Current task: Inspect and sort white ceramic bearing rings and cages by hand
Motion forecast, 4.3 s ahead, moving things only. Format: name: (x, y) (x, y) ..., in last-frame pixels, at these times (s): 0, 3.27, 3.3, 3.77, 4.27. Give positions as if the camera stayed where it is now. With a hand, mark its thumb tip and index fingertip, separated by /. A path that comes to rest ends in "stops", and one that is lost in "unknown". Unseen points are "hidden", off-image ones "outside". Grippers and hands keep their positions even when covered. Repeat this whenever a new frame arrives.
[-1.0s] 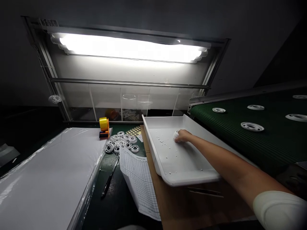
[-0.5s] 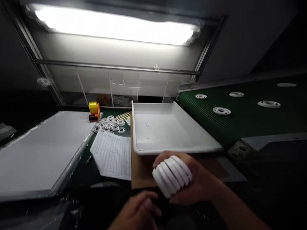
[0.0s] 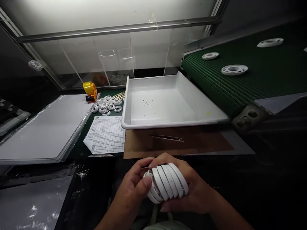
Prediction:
stack of white bearing rings: (166, 183) (175, 191) (175, 191) (178, 190) (163, 197)

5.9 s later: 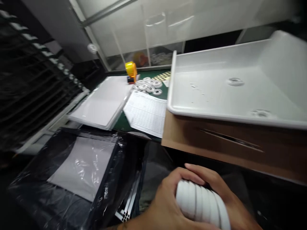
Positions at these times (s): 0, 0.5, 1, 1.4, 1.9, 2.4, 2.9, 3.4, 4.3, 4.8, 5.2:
stack of white bearing rings: (201, 204) (151, 188) (129, 214) (167, 194) (182, 205) (186, 195) (192, 197) (190, 196) (189, 189) (186, 187) (195, 197)
left hand: outside/(199, 187) outside/(157, 173) outside/(136, 188) (182, 209)/(162, 177) outside/(177, 179) (179, 192)/(179, 169) (182, 187)/(185, 170) (187, 187)/(188, 174) (179, 175)/(187, 174) (174, 167)/(187, 172) (179, 174)/(188, 178)

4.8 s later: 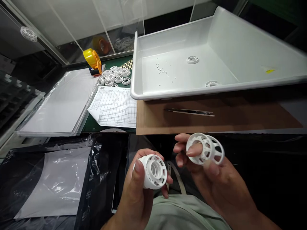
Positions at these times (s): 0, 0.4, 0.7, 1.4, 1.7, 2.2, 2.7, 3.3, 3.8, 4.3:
stack of white bearing rings: (151, 171) (161, 178) (150, 173) (166, 178) (203, 156) (170, 188) (208, 169) (184, 183) (201, 174) (199, 180)
left hand: (138, 155)/(155, 155) (141, 161)/(158, 160) (136, 153)/(157, 160) (144, 155)/(158, 160) (138, 152)/(160, 161) (142, 167)/(159, 162) (133, 154)/(158, 159) (129, 156)/(158, 159) (125, 153)/(159, 157) (126, 153)/(158, 157)
right hand: (206, 160)/(191, 157) (164, 202)/(160, 184) (213, 166)/(194, 156) (160, 198)/(161, 185) (195, 180)/(186, 162) (156, 194)/(160, 188) (195, 197)/(184, 174) (158, 197)/(164, 158) (175, 197)/(175, 153) (168, 200)/(173, 171)

